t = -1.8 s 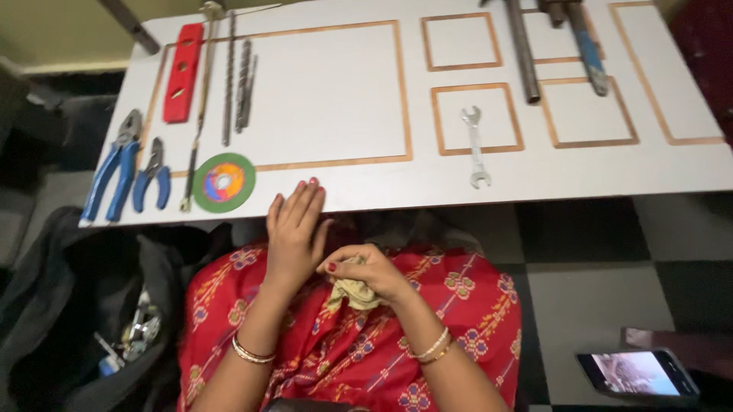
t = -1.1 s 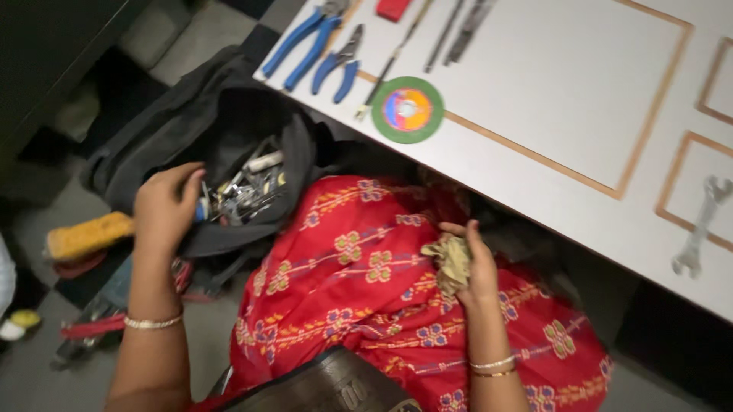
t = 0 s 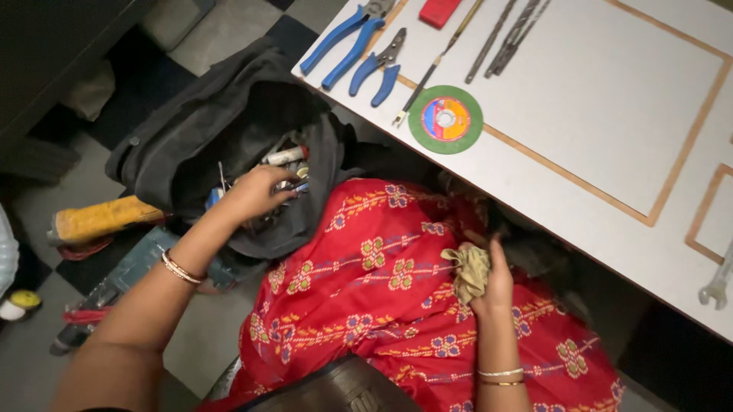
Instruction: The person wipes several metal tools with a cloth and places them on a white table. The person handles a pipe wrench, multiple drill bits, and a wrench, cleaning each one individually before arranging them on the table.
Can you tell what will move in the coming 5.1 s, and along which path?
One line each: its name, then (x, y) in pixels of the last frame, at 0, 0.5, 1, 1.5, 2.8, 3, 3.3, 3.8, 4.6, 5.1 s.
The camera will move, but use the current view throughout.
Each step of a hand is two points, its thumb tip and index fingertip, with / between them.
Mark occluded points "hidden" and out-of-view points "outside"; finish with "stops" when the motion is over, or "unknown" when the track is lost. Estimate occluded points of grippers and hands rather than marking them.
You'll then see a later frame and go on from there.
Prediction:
beige cloth rag: (470, 271) (462, 272) (464, 269) (515, 368) (481, 348) (489, 348) (536, 341) outside outside outside
long dark twist drill bit: hidden hidden hidden hidden (518, 140) (547, 222) (547, 264) (510, 296) (499, 304) (477, 306)
left hand: (293, 197)/(295, 178) (233, 171)/(232, 163) (149, 182)/(159, 176) (456, 331)/(472, 315) (418, 298)/(432, 277) (430, 299)/(440, 309) (446, 318)/(435, 339) (427, 324)/(402, 344) (414, 315)/(384, 329) (400, 306)/(378, 319)
right hand: (496, 239)/(465, 246) (489, 241)/(467, 245) (492, 254)/(482, 246) (525, 367)/(521, 319) (440, 363)/(506, 314) (478, 331)/(476, 316) (530, 314)/(527, 306) outside outside outside

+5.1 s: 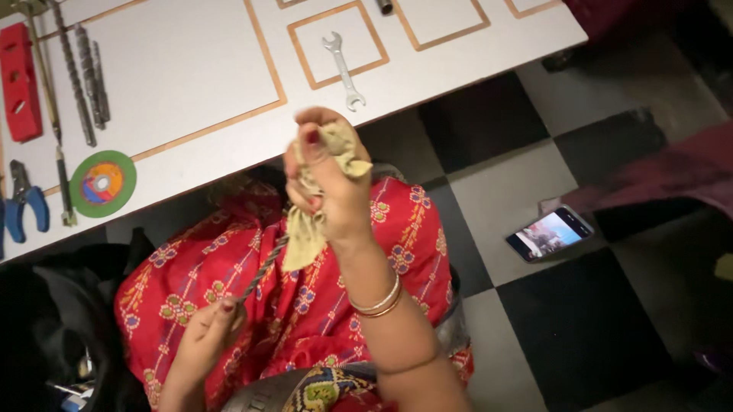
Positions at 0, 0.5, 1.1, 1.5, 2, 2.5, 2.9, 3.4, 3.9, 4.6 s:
beige cloth rag: (321, 183) (300, 177) (167, 299) (240, 237) (197, 281) (236, 243) (241, 210) (306, 175) (241, 243) (338, 219)
long dark twist drill bit: (282, 244) (273, 255) (165, 169) (94, 188) (155, 186) (246, 184) (253, 198) (167, 211) (142, 181) (205, 194)
left hand: (225, 306)/(226, 332) (216, 327)/(222, 350) (167, 293)/(181, 261) (168, 285)/(202, 302) (210, 283)/(208, 260) (240, 285)/(246, 294) (238, 272)/(244, 301) (208, 294)/(226, 291) (227, 272)/(229, 261) (216, 287)/(224, 288)
right hand: (309, 136)/(299, 127) (315, 122)/(301, 153) (153, 315)/(183, 234) (243, 224)/(230, 206) (193, 266)/(195, 248) (205, 234)/(212, 235) (231, 166)/(235, 174) (335, 140)/(321, 142) (214, 251)/(211, 214) (317, 217)/(320, 223)

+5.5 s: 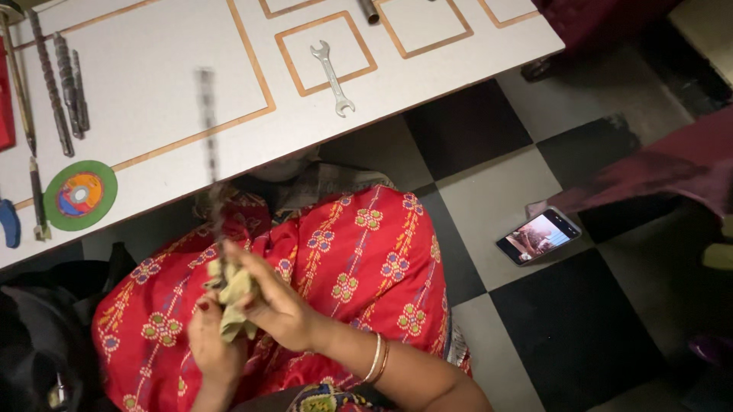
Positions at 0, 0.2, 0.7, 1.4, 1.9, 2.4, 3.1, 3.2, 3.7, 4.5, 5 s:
beige cloth rag: (235, 298) (245, 296) (264, 274) (356, 193) (268, 272) (366, 185) (378, 146) (365, 148) (230, 231) (200, 318) (228, 308)
long dark twist drill bit: (215, 192) (238, 206) (275, 204) (324, 245) (288, 204) (341, 239) (322, 252) (314, 240) (238, 200) (64, 280) (45, 292)
left hand: (203, 300)/(237, 294) (237, 314)/(244, 299) (252, 310)/(267, 325) (270, 314)/(270, 342) (266, 314)/(281, 313) (282, 334)/(283, 360) (245, 324)/(247, 328) (242, 313)/(244, 321) (232, 288)/(244, 306) (2, 245)/outside outside
right hand: (239, 298)/(226, 245) (227, 320)/(217, 250) (238, 257)/(236, 246) (372, 158)/(349, 148) (247, 261)/(252, 248) (410, 121)/(366, 139) (345, 130)/(354, 147) (372, 117)/(377, 127) (216, 204)/(215, 199) (178, 337)/(188, 312) (210, 328)/(187, 301)

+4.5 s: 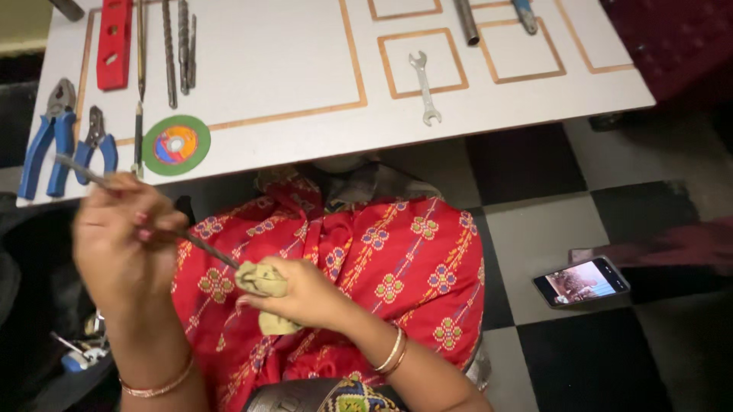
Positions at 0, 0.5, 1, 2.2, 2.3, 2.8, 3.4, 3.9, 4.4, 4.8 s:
beige cloth rag: (267, 291) (294, 288) (278, 244) (218, 77) (224, 78) (247, 77) (217, 78) (191, 96) (199, 102) (206, 105)
long dark twist drill bit: (172, 229) (155, 235) (234, 149) (113, 108) (114, 109) (120, 114) (122, 112) (118, 110) stops
long brownish twist drill bit: (168, 44) (168, 44) (168, 44) (168, 44) (168, 44) (168, 44) (168, 44) (175, 32) (188, 32) (191, 37)
medium thick drill bit: (183, 45) (183, 45) (183, 45) (201, 33) (202, 34) (224, 32) (191, 30) (184, 27) stops
short thin drill bit: (192, 53) (192, 53) (192, 53) (204, 34) (205, 34) (218, 31) (188, 19) (152, 6) stops
left hand: (137, 188)/(130, 195) (77, 191)/(84, 198) (220, 174)/(239, 159) (147, 159)/(152, 151) (146, 158)/(151, 150) (150, 158)/(155, 151) (152, 159)/(158, 152) (151, 156)/(156, 150) stops
right hand: (247, 303)/(257, 282) (276, 302)/(259, 272) (254, 237)/(253, 229) (207, 25)/(208, 27) (214, 28)/(216, 26) (243, 37)/(245, 33) (211, 35)/(215, 33) (174, 44)/(176, 45) (186, 49)/(190, 54) (196, 56)/(200, 59)

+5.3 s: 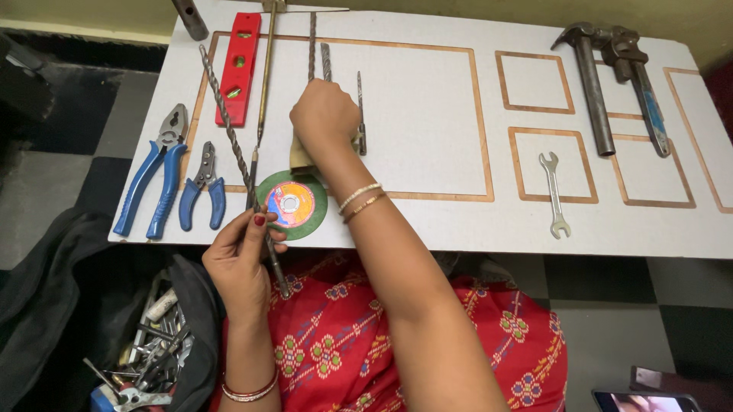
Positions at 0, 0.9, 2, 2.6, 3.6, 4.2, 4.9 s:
beige cloth rag: (306, 152) (306, 320) (294, 185) (379, 154) (368, 171) (374, 169) (374, 159)
long dark twist drill bit: (244, 172) (262, 168) (294, 79) stops
short thin drill bit: (361, 113) (361, 113) (361, 113) (361, 113) (361, 113) (354, 104) (346, 97)
left hand: (258, 218)/(261, 207) (252, 223)/(268, 205) (243, 222)/(251, 211) stops
right hand: (305, 103)/(311, 105) (276, 266)/(279, 270) (291, 134)/(292, 133) (355, 117)/(365, 116) (327, 148)/(329, 129) (339, 149)/(336, 104) (339, 135)/(341, 100)

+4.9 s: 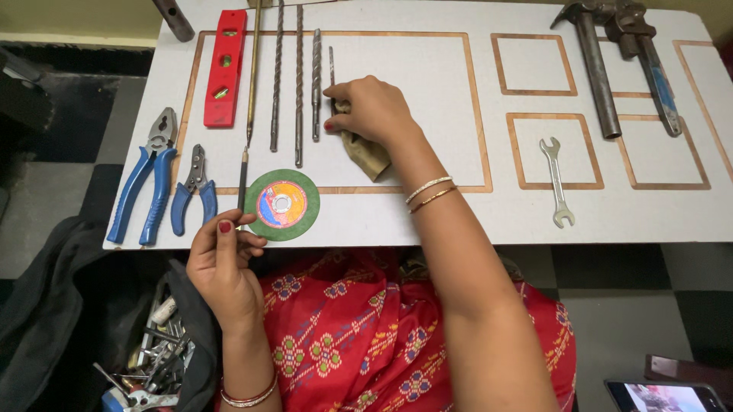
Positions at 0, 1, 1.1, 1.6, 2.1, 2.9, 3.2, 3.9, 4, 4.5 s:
beige cloth rag: (366, 153) (377, 330) (377, 338) (402, 295) (392, 296) (394, 296) (392, 296) (388, 296) stops
long dark twist drill bit: (277, 77) (277, 77) (277, 77) (277, 77) (282, 64) (277, 83) (278, 84) (279, 82) (279, 82) (284, 91)
left hand: (224, 223)/(234, 213) (223, 228)/(233, 216) (226, 230)/(236, 218) (272, 196)/(276, 186) (306, 84)/(303, 84) (315, 97)/(308, 94) (320, 96)/(314, 97) (325, 96)/(309, 95) (334, 94)/(310, 96) (238, 164)/(221, 156)
right hand: (328, 130)/(329, 93) (341, 291)/(337, 289) (347, 297)/(343, 299) (413, 257)/(396, 268) (406, 261)/(390, 253) (402, 257)/(388, 254) (400, 255)/(385, 256) (399, 260)/(382, 257) stops

